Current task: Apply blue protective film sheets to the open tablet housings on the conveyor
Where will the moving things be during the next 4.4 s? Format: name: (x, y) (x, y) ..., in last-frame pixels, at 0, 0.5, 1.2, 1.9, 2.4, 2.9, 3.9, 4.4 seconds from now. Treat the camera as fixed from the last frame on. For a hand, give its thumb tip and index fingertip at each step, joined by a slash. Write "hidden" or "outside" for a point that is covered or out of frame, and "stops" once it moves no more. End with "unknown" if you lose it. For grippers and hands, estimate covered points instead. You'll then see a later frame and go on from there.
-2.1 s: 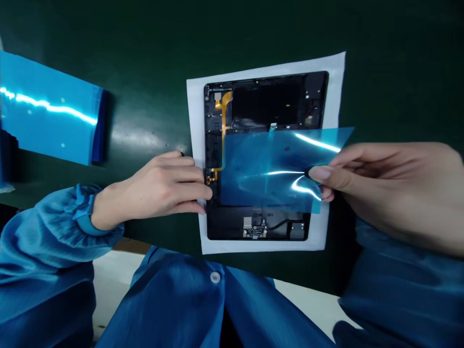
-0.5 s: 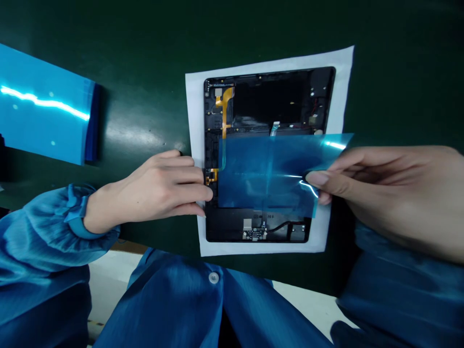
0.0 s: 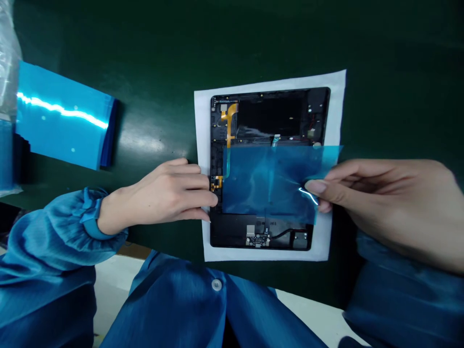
blue protective film sheet: (274, 181) (271, 180) (270, 180) (272, 179) (277, 174) (254, 171) stops
left hand: (215, 219)/(211, 204) (214, 220)/(210, 204) (215, 220)/(210, 204) (235, 195)/(237, 182) (268, 191)/(295, 191) (213, 182)/(216, 105) (216, 192)/(211, 104) (216, 194)/(212, 103)
right hand: (299, 183)/(310, 190) (296, 183)/(308, 187) (294, 184)/(303, 182) (325, 171)/(309, 175) (346, 149)/(333, 163) (238, 215)/(228, 187) (228, 233)/(227, 199) (242, 205)/(243, 175)

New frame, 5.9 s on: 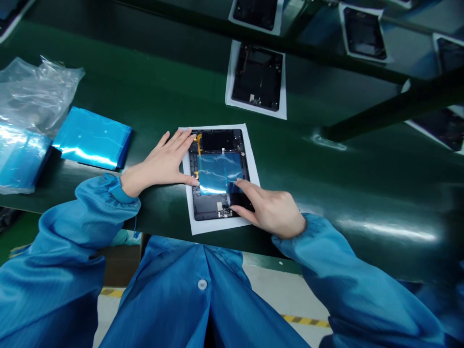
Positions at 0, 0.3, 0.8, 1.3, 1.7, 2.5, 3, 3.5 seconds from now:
open black tablet housing on white sheet: (220, 174) (220, 174) (219, 174) (216, 180) (221, 150) (278, 83) (302, 57) (302, 57)
open black tablet housing on white sheet: (257, 76) (257, 76) (257, 76) (257, 76) (257, 76) (219, 64) (219, 46) (224, 146)
blue protective film sheet: (220, 173) (220, 173) (219, 172) (217, 177) (221, 151) (279, 81) (302, 57) (302, 57)
right hand: (233, 205)/(235, 183) (228, 192)/(234, 169) (256, 180)/(253, 172) (249, 181)/(244, 173) (249, 168)/(243, 177) (295, 93)/(299, 93) (235, 106)/(229, 108) (244, 149)/(233, 154)

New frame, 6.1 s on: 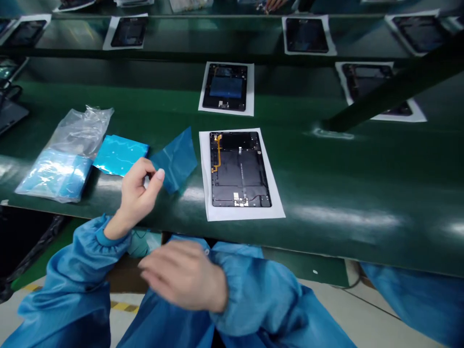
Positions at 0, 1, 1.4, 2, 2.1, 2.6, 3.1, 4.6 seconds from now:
blue protective film sheet: (174, 160) (214, 193) (244, 164) (248, 178) (249, 178) (248, 177) (248, 179) (244, 175)
left hand: (164, 171)/(155, 181) (206, 193)/(210, 187) (214, 200)/(211, 194) (217, 204)/(213, 200) stops

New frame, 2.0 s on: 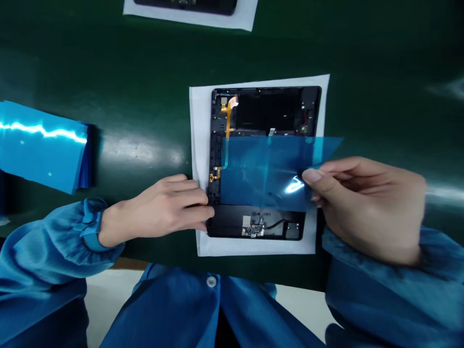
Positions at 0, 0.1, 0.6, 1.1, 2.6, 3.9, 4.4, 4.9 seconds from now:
blue protective film sheet: (270, 173) (271, 173) (270, 173) (269, 174) (264, 171) (264, 164) (257, 164) (252, 159)
left hand: (212, 228)/(207, 214) (213, 228)/(208, 214) (213, 228)/(209, 214) (212, 227)/(208, 214) (209, 225)/(208, 212) (242, 169)/(259, 161) (229, 163)/(240, 111) (221, 202)/(218, 112)
right hand: (295, 172)/(305, 170) (295, 173)/(304, 171) (294, 173)/(305, 171) (295, 175)/(304, 172) (293, 173)/(300, 172) (321, 141)/(304, 150) (277, 169)/(266, 161) (219, 196)/(216, 155)

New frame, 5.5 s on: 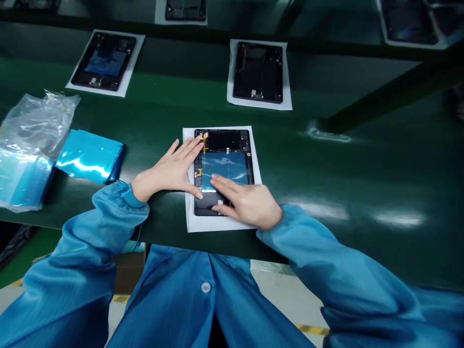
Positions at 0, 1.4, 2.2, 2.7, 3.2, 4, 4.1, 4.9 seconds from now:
open black tablet housing on white sheet: (224, 172) (223, 172) (225, 170) (249, 101) (283, 78) (268, 71) stops
open black tablet housing on white sheet: (259, 72) (259, 72) (259, 72) (259, 72) (206, 70) (194, 61) (189, 71) (209, 176)
blue protective film sheet: (225, 172) (223, 171) (225, 171) (250, 104) (283, 77) (266, 72) stops
left hand: (206, 194)/(202, 143) (215, 131)/(212, 121) (213, 120)/(216, 124) (181, 63)/(179, 60) (181, 86)/(170, 82) (167, 77)/(168, 74) (160, 83)/(159, 80) (123, 160)/(107, 151)
right hand: (212, 204)/(211, 179) (256, 166)/(255, 158) (252, 169)/(261, 152) (283, 115)/(277, 129) (300, 71)/(299, 73) (224, 136)/(219, 137) (227, 124)/(213, 134) (242, 186)/(241, 176)

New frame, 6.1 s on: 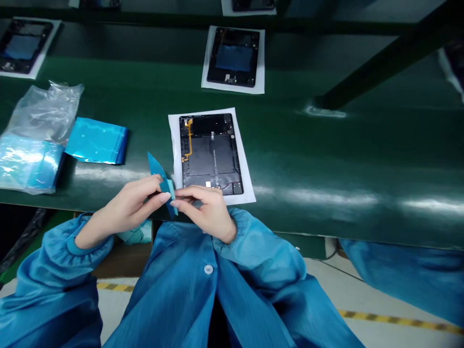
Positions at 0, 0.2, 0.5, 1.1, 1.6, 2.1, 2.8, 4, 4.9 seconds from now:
blue protective film sheet: (162, 181) (148, 167) (111, 111) (133, 137) (156, 159) (188, 181) (223, 142) (230, 161) (229, 161)
light teal film backing liner: (170, 189) (190, 170) hidden hidden hidden hidden hidden hidden hidden
left hand: (166, 195)/(156, 206) (130, 166)/(119, 177) (78, 117)/(78, 129) (107, 150)/(104, 162) (146, 168)/(151, 178) (166, 185)/(169, 182) (189, 193)/(189, 184) (199, 191)/(196, 190) (199, 190)/(195, 189)
right hand: (171, 199)/(171, 197) (195, 187)/(193, 192) unknown

